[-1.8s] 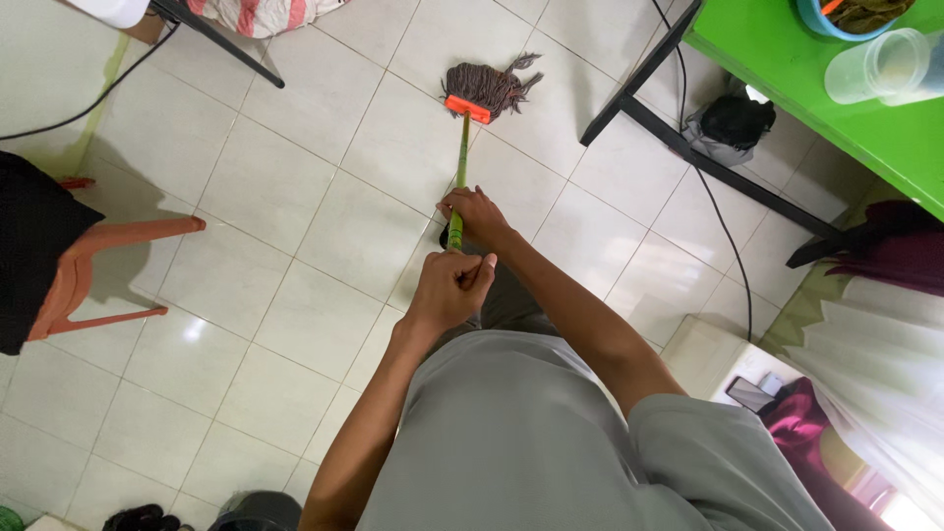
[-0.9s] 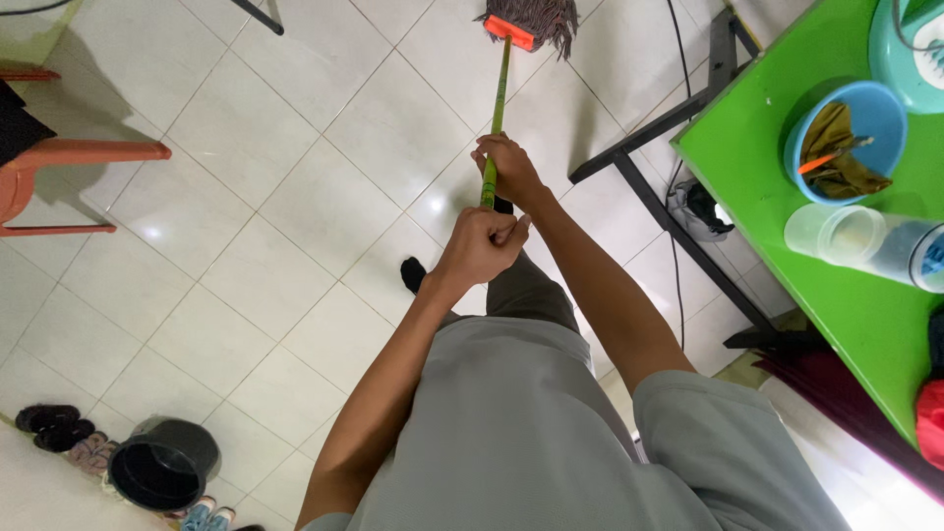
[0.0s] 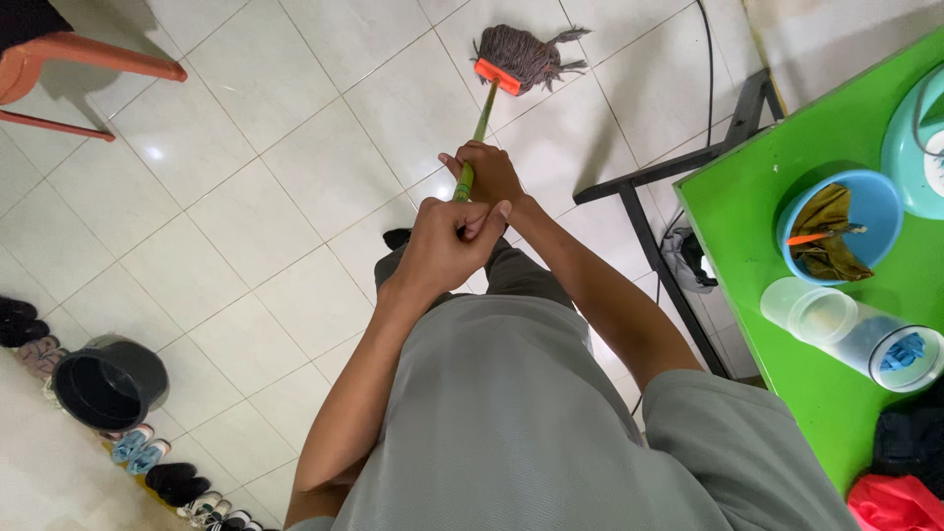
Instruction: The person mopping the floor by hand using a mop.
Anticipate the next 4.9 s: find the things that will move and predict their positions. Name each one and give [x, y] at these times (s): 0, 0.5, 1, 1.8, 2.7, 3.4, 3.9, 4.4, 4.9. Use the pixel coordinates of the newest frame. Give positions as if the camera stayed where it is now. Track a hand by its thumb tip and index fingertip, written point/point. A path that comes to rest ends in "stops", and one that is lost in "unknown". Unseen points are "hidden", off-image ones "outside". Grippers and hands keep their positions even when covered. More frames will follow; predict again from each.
string mop with green handle and orange clamp: [481, 127] [472, 116] [458, 87] [479, 25] [539, 52] [592, 57] [654, 94] [643, 98] [581, 77]
left hand: [504, 209]/[456, 246] [503, 214]/[460, 244] [489, 182]/[449, 212] [501, 104]/[466, 131] [560, 152]/[521, 171] [599, 150]/[555, 163] [640, 187]/[601, 189] [614, 186]/[576, 190] [557, 149]/[512, 166]
right hand: [444, 159]/[466, 174] [448, 147]/[471, 169] [446, 122]/[466, 143] [463, 51]/[475, 58] [523, 74]/[529, 99] [562, 80]/[562, 99] [620, 112]/[616, 125] [598, 114]/[599, 135] [534, 91]/[538, 118]

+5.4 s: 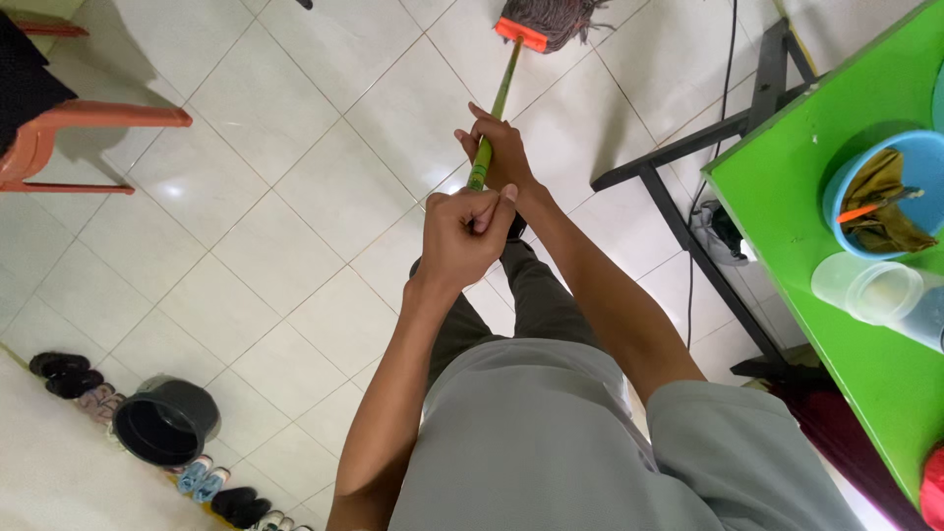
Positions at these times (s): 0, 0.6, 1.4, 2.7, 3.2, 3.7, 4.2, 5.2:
string mop with green handle and orange clamp: [500, 100] [427, 153] [388, 113] [415, 35] outside [461, 30] [427, 88] [402, 213]
left hand: [511, 190]/[470, 232] [460, 244]/[426, 292] [410, 227]/[377, 251] [420, 141]/[382, 167] [448, 121]/[418, 142] [470, 159]/[450, 181] [447, 210]/[422, 240] [473, 273]/[447, 310]
right hand: [460, 135]/[482, 151] [406, 193]/[437, 194] [388, 147]/[411, 158] [410, 81]/[435, 97] [439, 51]/[459, 62] [463, 87]/[477, 93] [425, 130]/[446, 148] [428, 264]/[424, 240]

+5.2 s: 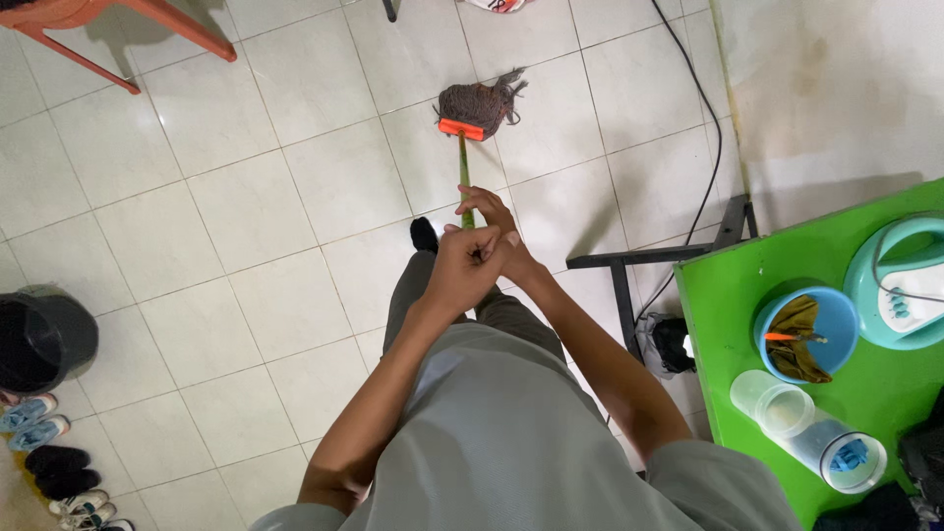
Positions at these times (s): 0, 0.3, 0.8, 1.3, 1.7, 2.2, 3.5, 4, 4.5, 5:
string mop with green handle and orange clamp: [465, 174] [480, 185] [470, 180] [452, 168] [435, 165] [406, 121] [435, 99] [426, 73] [431, 133] [442, 133]
left hand: [514, 238]/[478, 262] [539, 236]/[516, 242] [457, 220]/[467, 187] [475, 209]/[473, 193] [483, 215]/[466, 209] [452, 164]/[439, 165] [450, 147]/[448, 124] [447, 118]/[437, 93] [457, 182]/[453, 158] [463, 180]/[463, 165]
right hand: [455, 234]/[461, 212] [477, 251]/[492, 214] [470, 260]/[473, 255] [441, 261]/[440, 279] [461, 357]/[470, 377] [388, 296]/[400, 306] [425, 202]/[423, 206] [409, 152]/[404, 157] [414, 200]/[407, 201] [420, 208]/[417, 220]

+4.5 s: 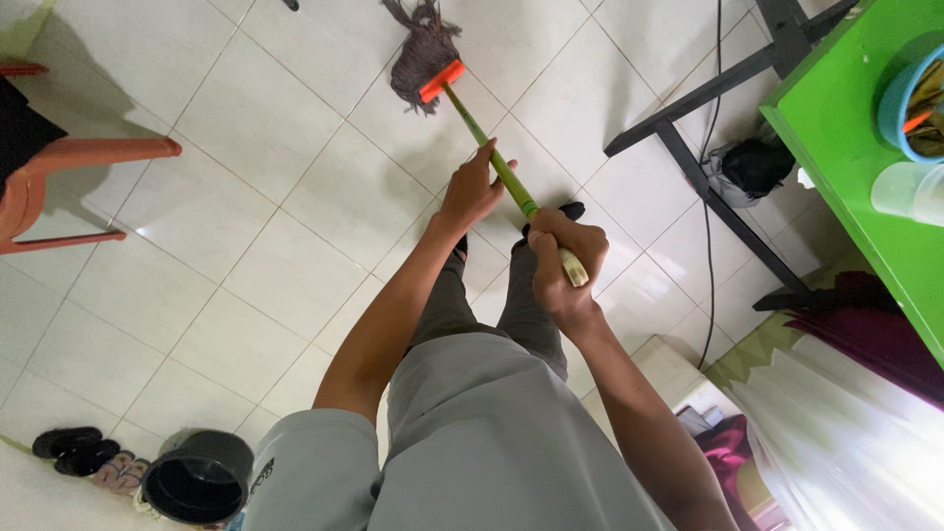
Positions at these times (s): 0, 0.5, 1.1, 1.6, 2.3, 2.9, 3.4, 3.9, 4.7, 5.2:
string mop with green handle and orange clamp: [481, 139] [487, 129] [463, 61] [502, 92] [587, 255] [649, 326] [649, 304] [649, 233] [718, 262] [716, 263]
left hand: [513, 165]/[491, 140] [513, 157]/[502, 140] [479, 118]/[465, 78] [513, 136]/[489, 100] [599, 270]/[561, 230] [646, 318]/[616, 307] [635, 301]/[611, 269] [619, 247]/[608, 211] [681, 278]/[668, 253] [671, 276]/[664, 266]
right hand: [542, 237]/[534, 242] [547, 239]/[549, 252] [482, 205]/[480, 209] [523, 229]/[527, 238] [620, 359]/[626, 372] [676, 427]/[686, 439] [689, 411]/[693, 421] [690, 362]/[695, 371] [767, 365]/[764, 375] [757, 373]/[753, 385]

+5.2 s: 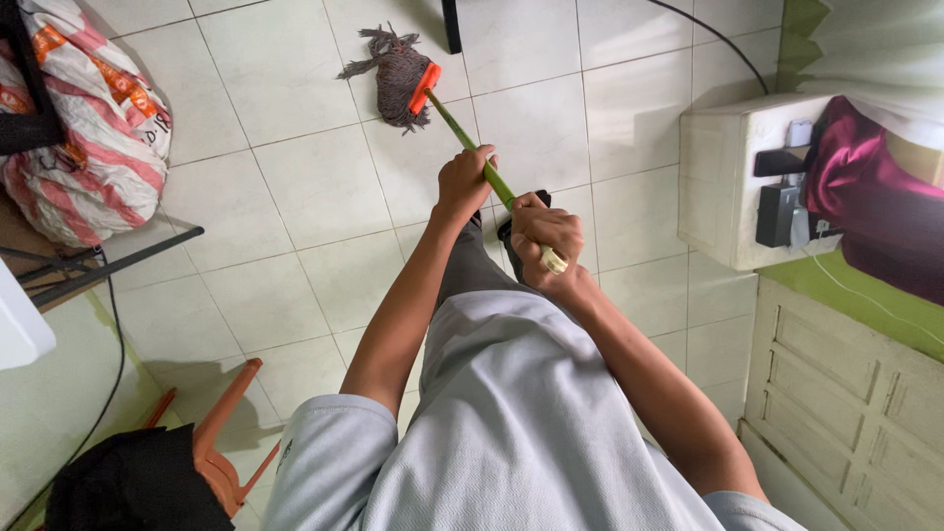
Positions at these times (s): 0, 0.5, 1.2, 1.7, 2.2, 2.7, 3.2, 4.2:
string mop with green handle and orange clamp: [468, 143] [475, 143] [512, 182] [543, 251] [520, 294] [475, 276] [437, 265] [522, 240]
left hand: [496, 159]/[491, 151] [494, 163]/[494, 160] [515, 185]/[515, 173] [544, 238]/[536, 226] [531, 274]/[522, 271] [496, 254]/[487, 252] [463, 250]/[450, 234] [530, 228]/[505, 217]
right hand: [524, 235]/[533, 246] [526, 250]/[536, 265] [564, 283]/[564, 294] [589, 337]/[597, 350] [601, 346]/[594, 350] [572, 314]/[570, 320] [533, 307]/[536, 313] [605, 274]/[625, 263]

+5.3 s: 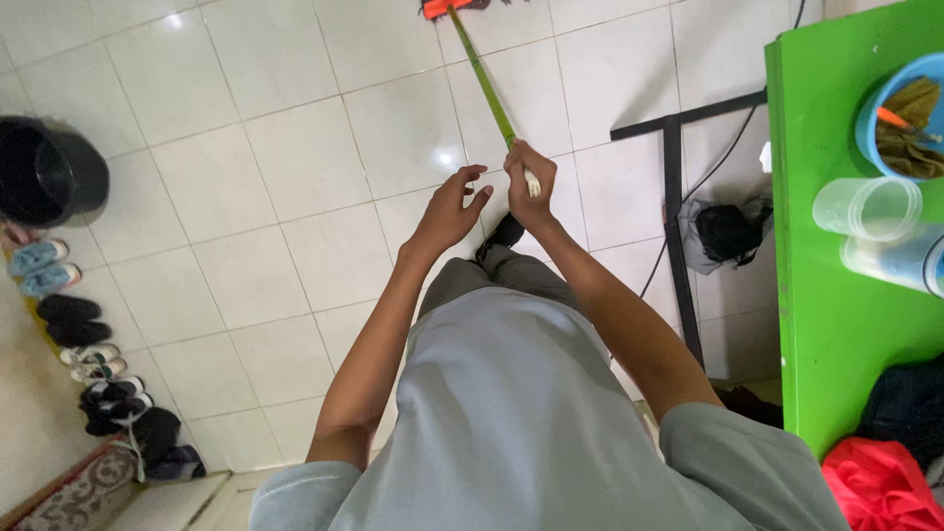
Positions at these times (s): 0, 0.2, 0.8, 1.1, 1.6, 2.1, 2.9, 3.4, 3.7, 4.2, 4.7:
string mop with green handle and orange clamp: [493, 100] [456, 87] [418, 187] [402, 221] [415, 214] [418, 162] [409, 136] [386, 220] [380, 218] [331, 172] [285, 125]
left hand: [492, 189]/[483, 169] [466, 187]/[464, 166] [461, 253]/[425, 214] [445, 280]/[429, 253] [455, 292]/[434, 259] [462, 239]/[427, 195] [432, 174]/[444, 191] [439, 264]/[453, 285] [443, 258]/[457, 274] [403, 225]/[416, 249] [336, 158]/[348, 188]
right hand: [515, 159]/[513, 173] [466, 129]/[468, 145] [419, 203]/[431, 227] [409, 231]/[429, 251] [428, 232]/[440, 227] [416, 177]/[420, 170] [408, 179]/[430, 174] [416, 275]/[424, 264] [413, 237]/[424, 228] [375, 198]/[389, 188] [325, 146]/[340, 140]

